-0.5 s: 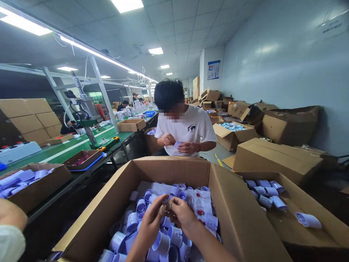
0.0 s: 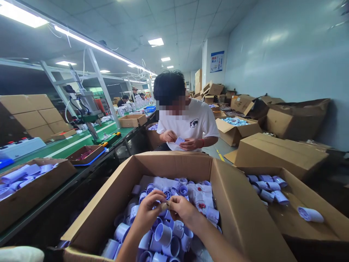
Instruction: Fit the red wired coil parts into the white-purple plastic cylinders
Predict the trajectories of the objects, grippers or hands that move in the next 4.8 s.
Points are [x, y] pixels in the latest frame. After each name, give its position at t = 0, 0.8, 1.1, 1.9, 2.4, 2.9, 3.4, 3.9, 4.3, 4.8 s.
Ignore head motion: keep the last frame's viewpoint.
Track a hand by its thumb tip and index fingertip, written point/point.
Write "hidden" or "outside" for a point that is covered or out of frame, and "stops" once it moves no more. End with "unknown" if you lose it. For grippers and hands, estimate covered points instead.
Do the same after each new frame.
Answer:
left hand: [167, 204]/[167, 206] [170, 183]/[166, 189] [172, 190]/[170, 205] [173, 189]/[174, 200] [171, 189]/[172, 191] [167, 194]/[167, 197] [171, 203]/[172, 191] [174, 203]/[170, 192] [173, 211]/[175, 199] [181, 202]/[184, 199]
right hand: [162, 201]/[170, 207] [165, 203]/[169, 201] [170, 198]/[172, 204] [172, 201]/[173, 207] [172, 193]/[175, 201] [172, 225]/[175, 222] [179, 197]/[180, 193] [184, 213]/[184, 213] [184, 186]/[185, 190] [183, 187]/[185, 187]

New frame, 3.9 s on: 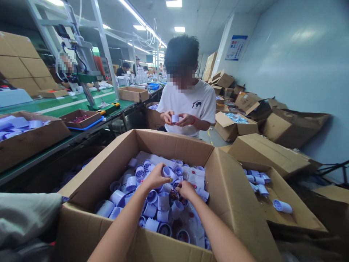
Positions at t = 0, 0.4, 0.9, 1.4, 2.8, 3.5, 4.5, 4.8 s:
red wired coil part: hidden [187, 170] [184, 170] [186, 167] [177, 171] [177, 177] [180, 175] [182, 177]
left hand: [171, 179]/[168, 170] [169, 186]/[172, 176] [180, 179]/[181, 177] [178, 171]/[178, 175] [177, 174]/[175, 178] [176, 186]/[175, 187] [166, 164]/[166, 167] [167, 167]/[167, 170]
right hand: [176, 189]/[178, 189] [183, 166]/[183, 170] [187, 166]/[186, 167] [187, 161]/[185, 161] [177, 170]/[179, 174] [176, 175]/[178, 178] [181, 173]/[179, 172] [184, 177]/[180, 174]

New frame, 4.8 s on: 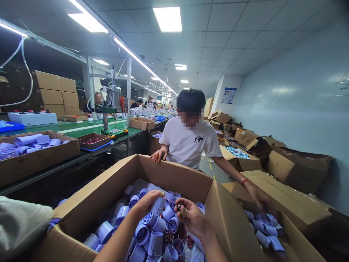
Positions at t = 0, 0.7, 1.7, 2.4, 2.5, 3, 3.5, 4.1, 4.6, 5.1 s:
white-purple plastic cylinder: [158, 206] [161, 198] [164, 196] [164, 196] [165, 197] [169, 203] [170, 204] [171, 204] [172, 207] [170, 205]
red wired coil part: [179, 207] [185, 202] [174, 210] [171, 208] [172, 205] [171, 203] [170, 205] [171, 205] [173, 208] [171, 206]
left hand: [164, 195]/[164, 199] [164, 189]/[166, 189] [163, 200]/[166, 188] [164, 201]/[165, 189] [164, 202]/[166, 189] [165, 211]/[174, 196] [170, 209]/[175, 197] [170, 211]/[178, 199] [173, 214]/[181, 203] [172, 211]/[178, 201]
right hand: [180, 207]/[177, 204] [187, 201]/[183, 198] [174, 209]/[172, 206] [168, 212]/[166, 206] [168, 209]/[169, 200] [171, 206]/[167, 201] [170, 203]/[168, 202] [174, 206]/[173, 199] [177, 210]/[174, 199] [172, 206]/[171, 196]

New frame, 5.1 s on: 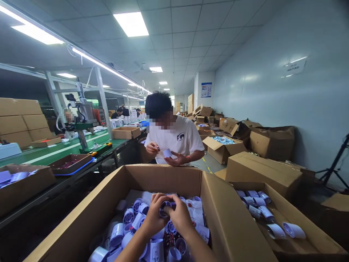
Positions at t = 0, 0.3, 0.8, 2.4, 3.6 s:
white-purple plastic cylinder: [165, 209] [166, 209] [167, 212] [267, 205] [267, 205]
left hand: [167, 214]/[172, 203] [165, 215]/[172, 200] [167, 218]/[173, 205] [162, 211]/[159, 210] [174, 219]/[174, 223]
right hand: [166, 210]/[163, 200] [165, 211]/[164, 197] [164, 211]/[163, 203] [167, 233]/[174, 232] [173, 193]/[171, 195]

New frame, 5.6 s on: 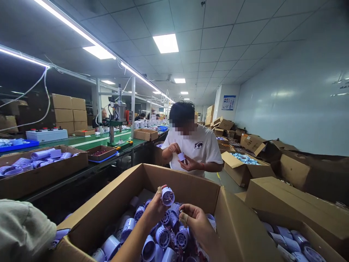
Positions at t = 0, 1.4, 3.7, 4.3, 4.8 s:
white-purple plastic cylinder: [167, 196] [177, 204] [176, 206] hidden hidden
left hand: [161, 187]/[168, 187] [176, 194]/[177, 201] [173, 194]/[176, 201] unknown
right hand: [179, 213]/[179, 212] [180, 208]/[178, 208] [175, 206]/[176, 195] [198, 194]/[194, 198] unknown

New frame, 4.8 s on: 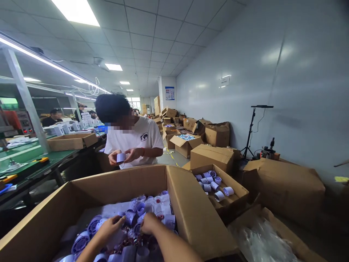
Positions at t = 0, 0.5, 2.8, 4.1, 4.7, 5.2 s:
white-purple plastic cylinder: hidden hidden [111, 213] hidden [115, 205] [118, 209]
red wired coil part: hidden hidden [136, 198] [125, 215] [127, 217] [128, 211]

